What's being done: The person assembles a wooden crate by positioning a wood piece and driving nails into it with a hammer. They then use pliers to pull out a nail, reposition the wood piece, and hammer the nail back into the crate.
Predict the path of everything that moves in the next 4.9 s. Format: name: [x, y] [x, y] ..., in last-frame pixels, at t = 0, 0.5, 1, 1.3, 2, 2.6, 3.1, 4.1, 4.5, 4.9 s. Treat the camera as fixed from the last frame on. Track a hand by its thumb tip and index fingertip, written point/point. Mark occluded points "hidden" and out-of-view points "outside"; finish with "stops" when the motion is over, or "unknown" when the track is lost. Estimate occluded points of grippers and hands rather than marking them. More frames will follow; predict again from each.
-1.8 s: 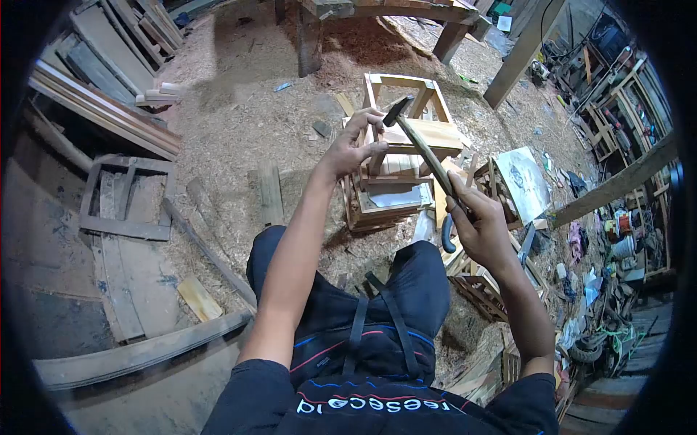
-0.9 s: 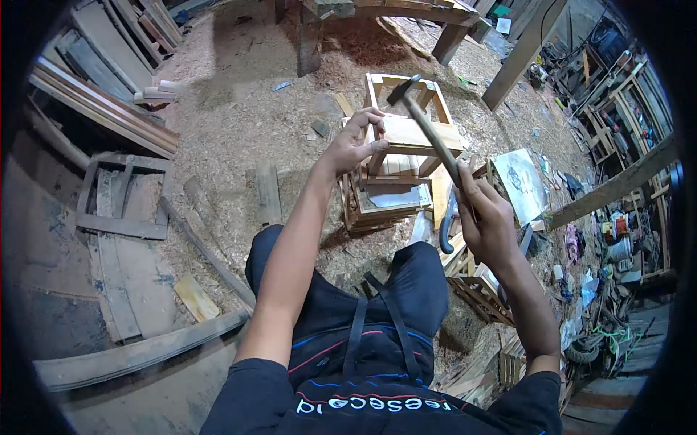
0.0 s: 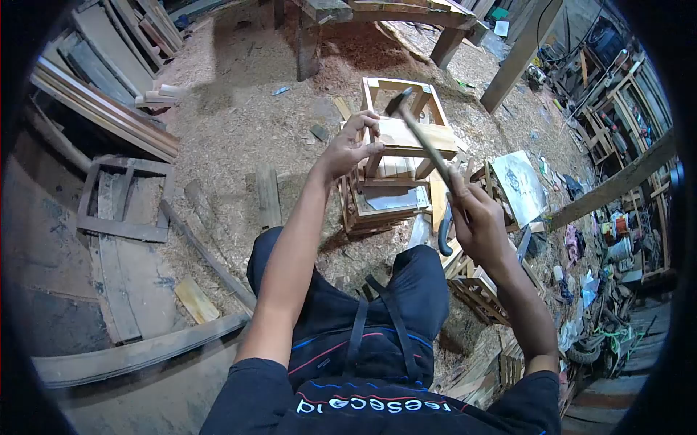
hammer with wooden handle: [425, 141] [422, 139] [432, 127] [425, 143] [423, 148] [442, 129] [427, 137] [411, 111] [417, 172] [421, 174]
left hand: [383, 149]/[378, 132] [385, 148]/[378, 130] [384, 148]/[373, 114] [385, 148]/[374, 115] [385, 146]/[374, 113] [385, 150]/[375, 113] [388, 156]/[372, 112] [387, 147]/[374, 118] [387, 149]/[376, 126] [386, 150]/[374, 133]
right hand: [453, 203]/[449, 169] [448, 199]/[448, 167] [460, 196]/[457, 161] [451, 201]/[450, 170] [448, 205]/[448, 175] [463, 191]/[462, 158] [440, 183]/[444, 156] [418, 151]/[425, 126] [419, 215]/[424, 190] [420, 220]/[425, 191]

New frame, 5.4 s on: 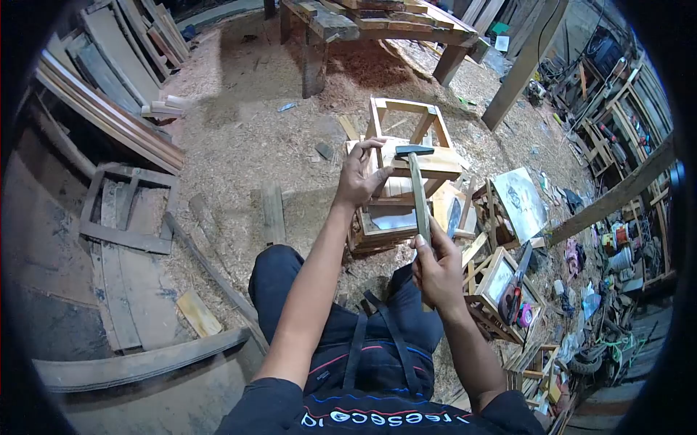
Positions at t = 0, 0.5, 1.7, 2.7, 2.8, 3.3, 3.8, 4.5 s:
hammer with wooden handle: [420, 198] [422, 198] [424, 193] [423, 191] [423, 188] [431, 155] [437, 150] [433, 162]
right hand: [417, 241]/[422, 215] [419, 244]/[425, 224] [425, 239]/[430, 218] [426, 242]/[433, 217] [427, 240]/[435, 214] [454, 215]/[456, 181] [455, 215]/[451, 182] [455, 224]/[454, 191]

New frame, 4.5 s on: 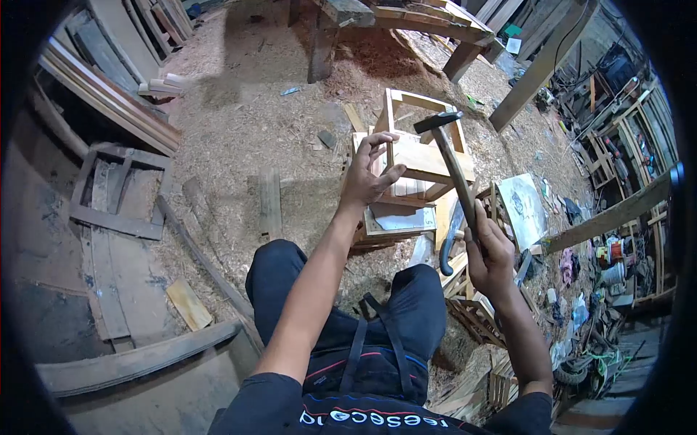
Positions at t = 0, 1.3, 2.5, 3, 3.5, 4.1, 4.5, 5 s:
hammer with wooden handle: [454, 169] [433, 145] [447, 119] [450, 140] stops
pliers with red and black handles: [513, 306] [513, 306] [513, 306] [513, 306] [513, 306] [515, 302] [552, 265] [509, 210]
left hand: [405, 167]/[391, 139] [406, 167]/[395, 141] [414, 141]/[404, 121] [487, 126]/[481, 120] [542, 238]/[539, 234] [507, 291]/[507, 292] [552, 268]/[545, 268] [506, 200]/[506, 223]
right hand: [470, 236]/[473, 201] [433, 171]/[436, 168] [442, 145]/[455, 144] [496, 152]/[497, 151] [550, 250]/[549, 251] [513, 304]/[516, 307] [547, 276]/[554, 276] [513, 224]/[523, 213]

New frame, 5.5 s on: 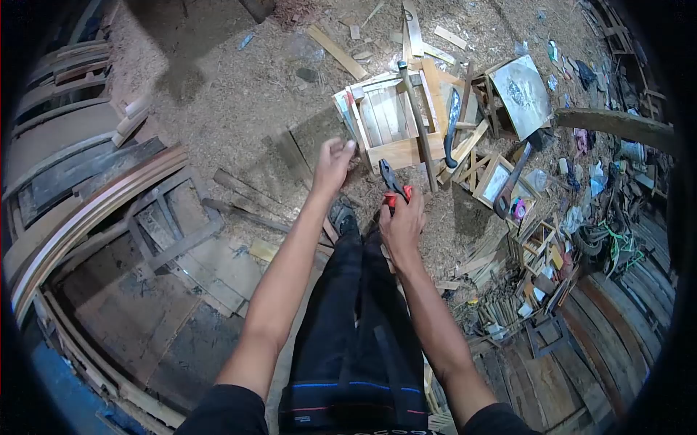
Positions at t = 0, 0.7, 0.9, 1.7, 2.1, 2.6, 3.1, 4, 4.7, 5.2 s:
pliers with red and black handles: [395, 191] [392, 188] [387, 186] [383, 181] [385, 181] [385, 194] [387, 190] [391, 191] [386, 207] [386, 186]
left hand: [352, 142]/[341, 139] [353, 142]/[358, 146] [374, 186]/[378, 190] [374, 194]/[376, 192] [381, 194]/[382, 192] [377, 207]/[376, 207] [384, 202]/[381, 205] [356, 140]/[358, 148] [376, 137]/[376, 150] [377, 193]/[376, 187]
right hand: [385, 205]/[393, 197] [384, 204]/[394, 195] [382, 206]/[390, 195] [393, 191]/[396, 176] [393, 193]/[395, 176] [397, 204]/[403, 187] [395, 202]/[398, 188] [384, 220]/[400, 183] [391, 231]/[400, 194] [385, 203]/[400, 178]

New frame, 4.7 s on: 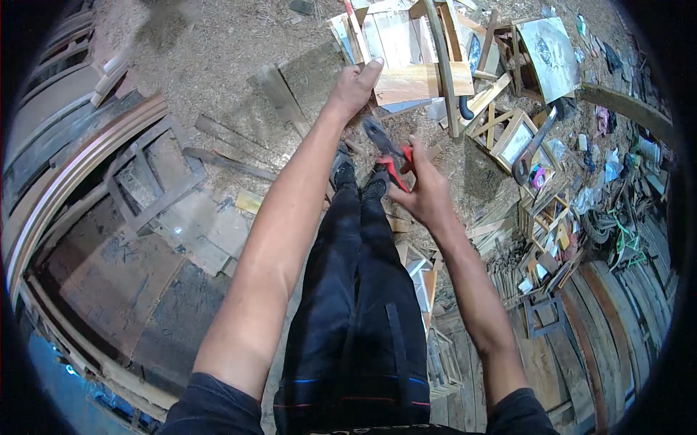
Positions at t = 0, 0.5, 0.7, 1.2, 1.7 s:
pliers with red and black handles: [391, 153] [392, 125] [393, 118] stops
left hand: [381, 61]/[380, 80] [379, 132]/[379, 124] [382, 134]/[380, 121] [377, 128]/[375, 117] [382, 131]/[379, 120]
right hand: [396, 185]/[412, 136] [390, 145]/[411, 115] [407, 135]/[415, 112] [400, 130]/[408, 107] [405, 131]/[416, 108]

